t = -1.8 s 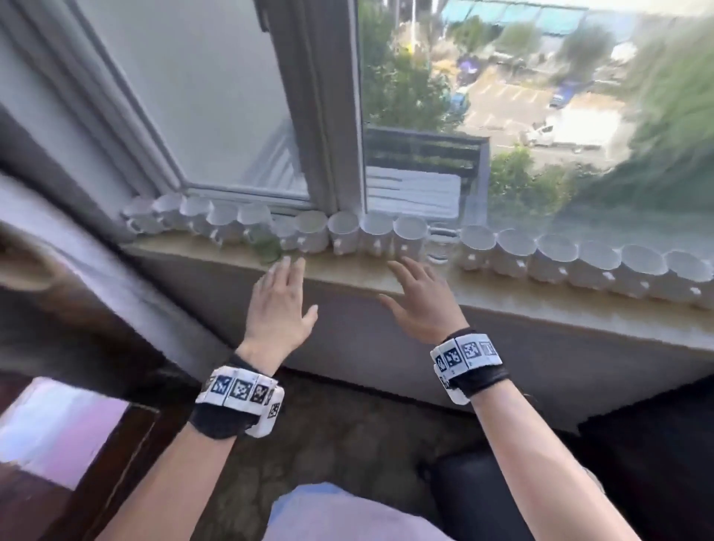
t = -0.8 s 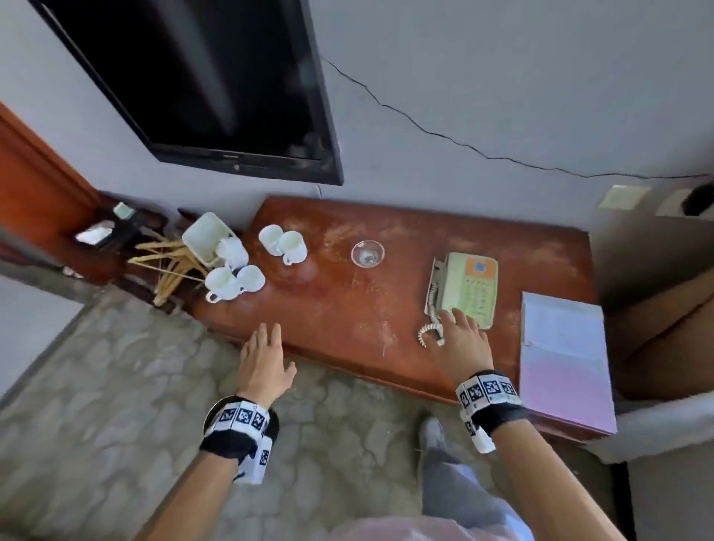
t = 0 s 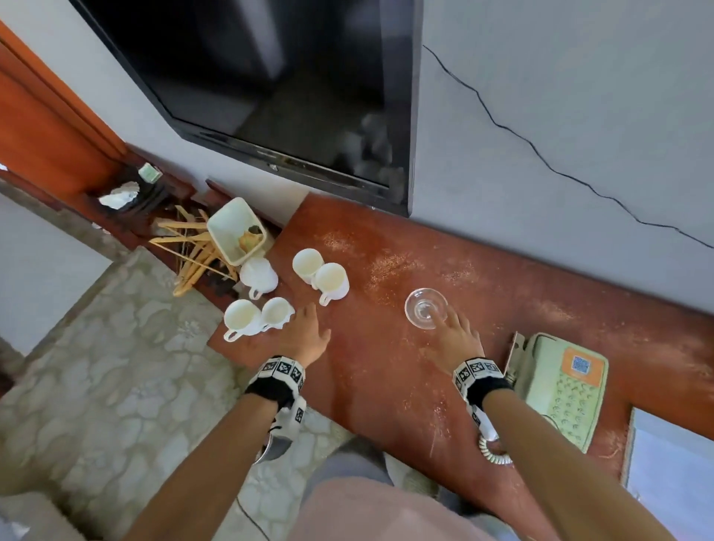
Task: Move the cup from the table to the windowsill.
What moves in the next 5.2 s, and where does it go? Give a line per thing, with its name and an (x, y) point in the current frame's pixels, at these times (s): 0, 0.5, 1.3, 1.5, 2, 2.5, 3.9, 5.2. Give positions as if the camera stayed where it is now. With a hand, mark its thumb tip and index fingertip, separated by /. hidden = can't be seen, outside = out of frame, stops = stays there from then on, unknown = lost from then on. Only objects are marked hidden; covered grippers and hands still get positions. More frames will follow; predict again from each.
white mug: (331, 281) (331, 281) (334, 289) (345, 300) (537, 487) outside hidden hidden
clear glass ashtray: (425, 308) (425, 308) (407, 313) (415, 339) outside outside hidden hidden
left hand: (328, 327)/(311, 305) (327, 294)/(324, 299) (325, 307)/(328, 312) (333, 322)/(337, 324) (500, 515)/(505, 520) outside unknown
right hand: (420, 349)/(431, 308) (403, 323)/(424, 286) (384, 318)/(412, 296) (390, 341)/(426, 322) outside unknown

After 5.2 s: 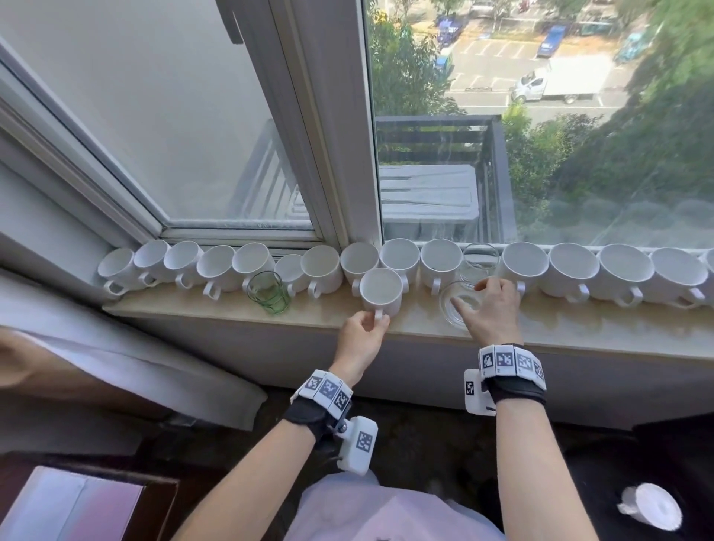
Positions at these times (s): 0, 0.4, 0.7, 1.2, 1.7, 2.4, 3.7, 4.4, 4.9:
left hand: (385, 314)/(384, 319) (320, 352)/(303, 329) (197, 460)/(160, 434) outside unknown
right hand: (453, 298)/(476, 290) (367, 315)/(381, 285) (237, 407)/(234, 357) outside outside outside outside outside outside

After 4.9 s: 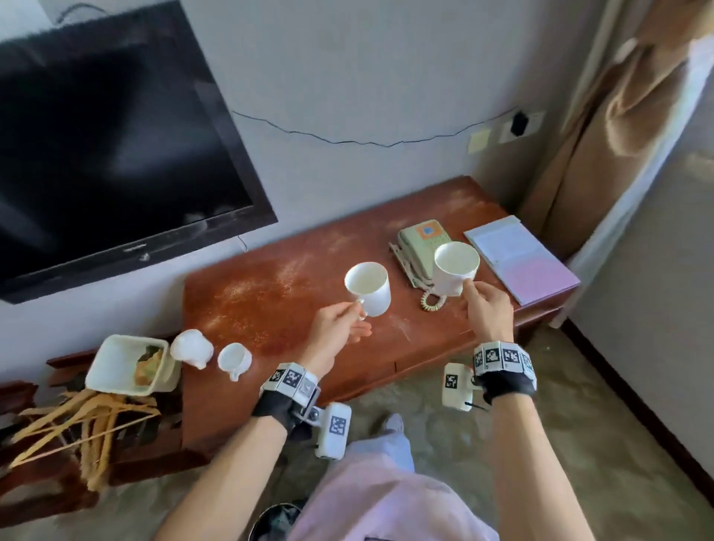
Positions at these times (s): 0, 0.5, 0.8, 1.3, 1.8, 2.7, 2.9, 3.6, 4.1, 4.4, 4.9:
white mug: (368, 288) (604, 253) outside outside outside outside outside outside outside outside hidden
white mug: (455, 268) outside outside outside outside outside outside hidden hidden hidden hidden
left hand: (361, 305)/(367, 315) (584, 272)/(585, 282) outside outside outside outside outside outside outside outside outside
right hand: (472, 281)/(462, 300) outside outside outside outside outside outside outside outside outside outside

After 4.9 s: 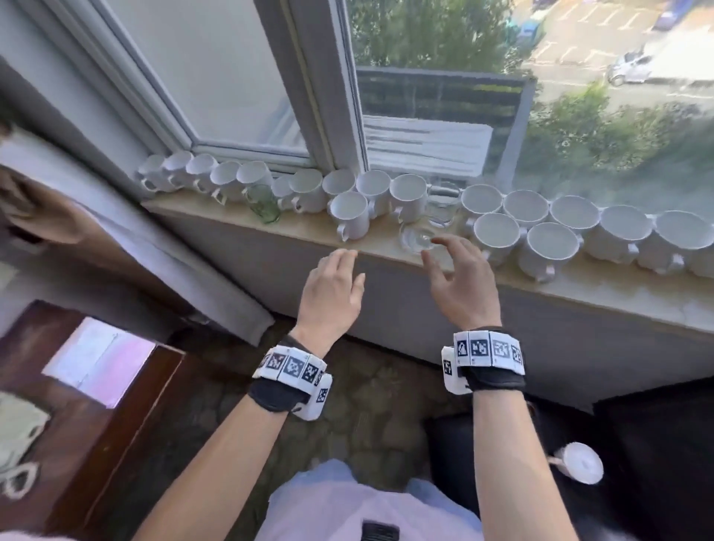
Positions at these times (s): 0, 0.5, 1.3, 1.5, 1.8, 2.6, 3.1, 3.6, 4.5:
left hand: (357, 278)/(350, 258) (13, 513)/outside outside outside outside outside outside outside outside
right hand: (425, 254)/(429, 241) (122, 396)/(128, 356) outside outside outside outside outside outside outside

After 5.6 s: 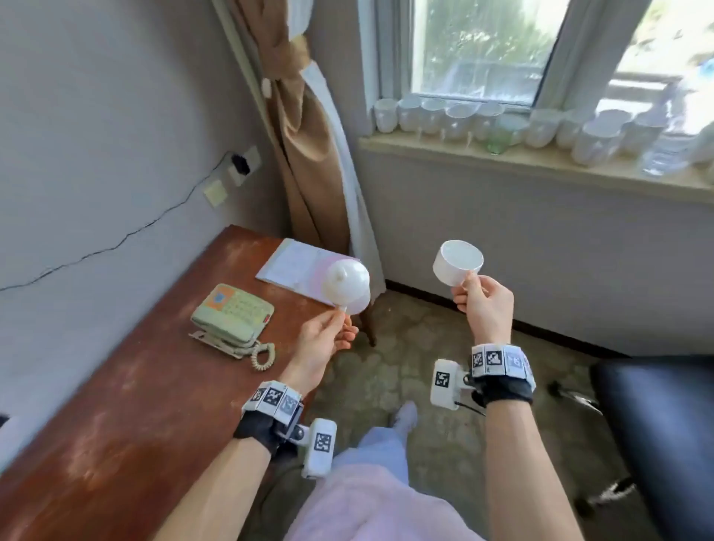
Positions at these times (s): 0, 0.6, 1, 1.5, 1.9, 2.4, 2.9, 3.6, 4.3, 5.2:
white mug with lid: (346, 284) (544, 195) (678, 195) outside outside outside outside stops
small white teacup: (457, 262) (678, 216) outside outside outside outside outside outside outside outside
left hand: (344, 313)/(354, 320) (531, 209)/(529, 225) (663, 207)/(656, 224) outside outside outside outside outside outside (667, 196)/(644, 168)
right hand: (475, 272)/(460, 287) (691, 228)/(663, 240) outside outside outside outside outside outside outside outside

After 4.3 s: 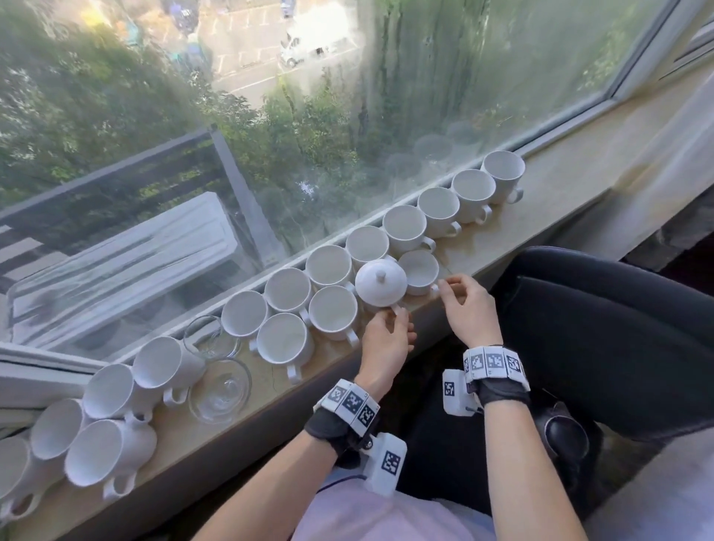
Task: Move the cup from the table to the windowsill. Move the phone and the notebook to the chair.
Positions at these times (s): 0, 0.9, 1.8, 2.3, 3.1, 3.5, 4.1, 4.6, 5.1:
left hand: (401, 308)/(406, 316) outside unknown
right hand: (440, 282)/(442, 285) outside/(259, 509) outside outside outside outside outside outside outside

